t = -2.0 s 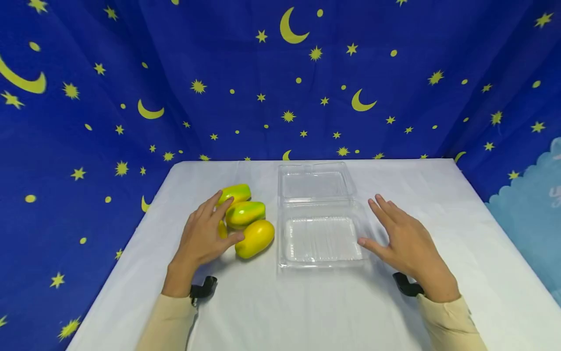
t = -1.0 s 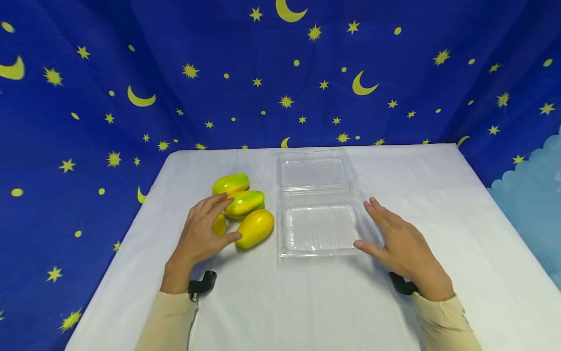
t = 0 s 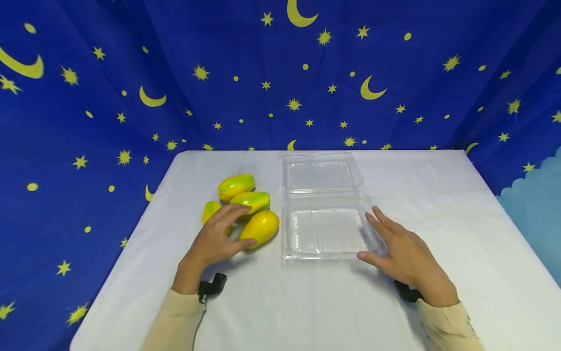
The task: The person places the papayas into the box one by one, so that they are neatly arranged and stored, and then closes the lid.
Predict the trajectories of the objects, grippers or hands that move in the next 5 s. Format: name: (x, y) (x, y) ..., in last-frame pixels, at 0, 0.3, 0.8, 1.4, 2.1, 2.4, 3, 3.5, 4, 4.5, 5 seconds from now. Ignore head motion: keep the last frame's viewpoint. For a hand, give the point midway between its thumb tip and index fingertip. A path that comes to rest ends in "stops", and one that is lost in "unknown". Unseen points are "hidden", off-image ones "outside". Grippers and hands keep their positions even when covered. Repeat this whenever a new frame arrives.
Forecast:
yellow papaya: (260, 229) (260, 229) (260, 228) (261, 229) (262, 227) (256, 221) (280, 199) (291, 194) (311, 198) (334, 198) (350, 219)
left hand: (251, 227) (251, 229) (252, 232) (253, 232) (251, 229) (245, 222) (265, 201) (278, 197) (297, 201) (321, 201) (339, 218)

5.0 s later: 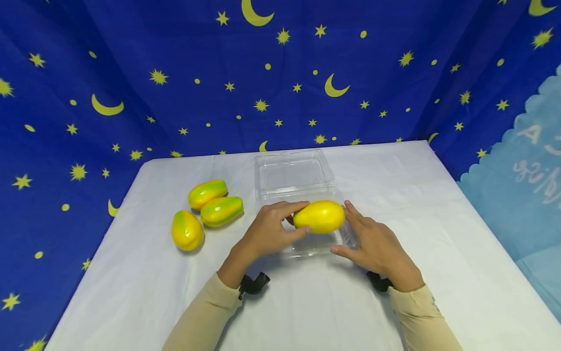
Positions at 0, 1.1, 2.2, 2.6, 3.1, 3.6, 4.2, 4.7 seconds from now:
yellow papaya: (319, 216) (321, 231) (319, 233) stops
left hand: (308, 217) (312, 233) (309, 233) (293, 213) (251, 191) (228, 192) (204, 197) (188, 214)

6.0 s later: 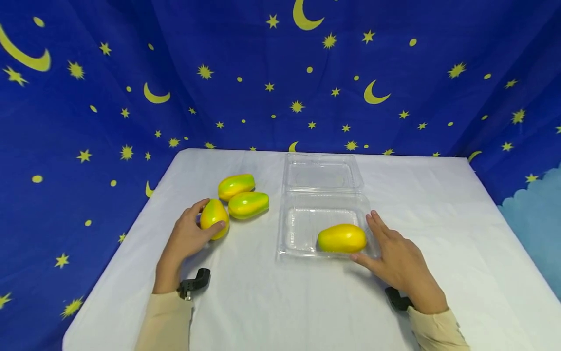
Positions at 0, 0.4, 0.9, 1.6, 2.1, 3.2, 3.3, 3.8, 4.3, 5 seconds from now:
yellow papaya with green streak: (215, 218) (214, 217) (209, 214) (206, 204) (230, 187) (266, 182) (270, 182) (291, 185) (310, 188) (329, 196)
left hand: (212, 210) (213, 211) (206, 208) (202, 199) (227, 183) (262, 181) (267, 181) (287, 184) (306, 187) (327, 196)

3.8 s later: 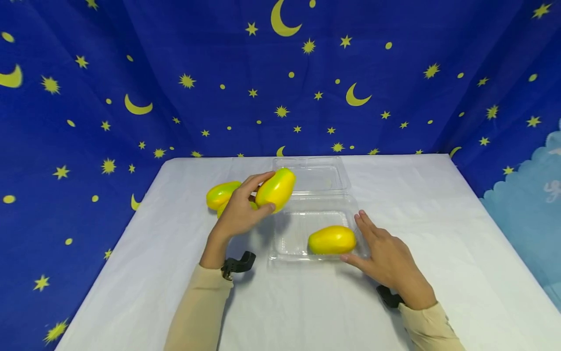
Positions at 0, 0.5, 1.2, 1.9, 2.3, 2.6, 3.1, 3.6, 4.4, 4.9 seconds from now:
yellow papaya with green streak: (276, 190) (293, 192) (313, 199) (318, 205) (321, 210) (324, 212) stops
left hand: (273, 189) (292, 191) (313, 198) (317, 207) (320, 212) (323, 212) (323, 213) (320, 214) (315, 211) (311, 208)

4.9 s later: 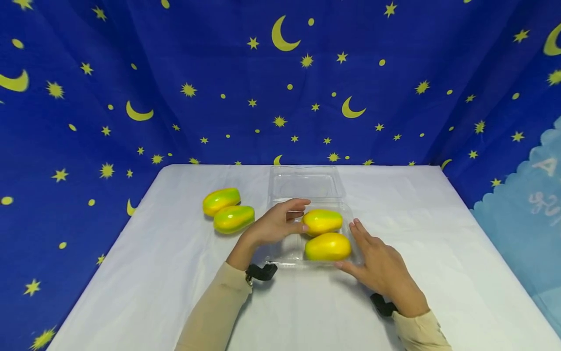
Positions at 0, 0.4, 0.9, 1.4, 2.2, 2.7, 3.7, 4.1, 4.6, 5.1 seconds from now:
left hand: (308, 215) (300, 208) (295, 208) (284, 204) (246, 188) (232, 193) (225, 209) (229, 213) (230, 216) (229, 218)

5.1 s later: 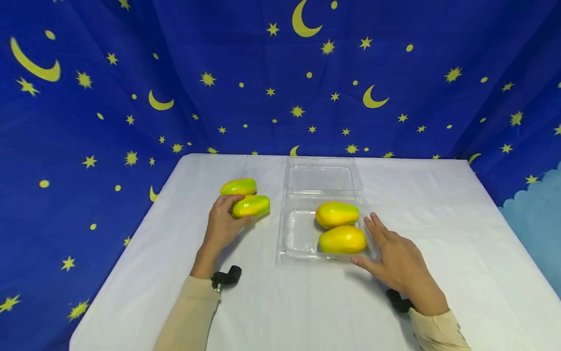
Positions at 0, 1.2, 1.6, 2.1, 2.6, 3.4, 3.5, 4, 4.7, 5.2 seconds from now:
green-yellow papaya: (251, 207) (253, 203) (257, 200) (265, 196) (268, 192) (282, 192) (283, 193) (292, 196) (303, 199) (307, 203)
left hand: (245, 208) (247, 205) (249, 202) (257, 198) (260, 193) (273, 194) (275, 194) (284, 196) (296, 199) (301, 204)

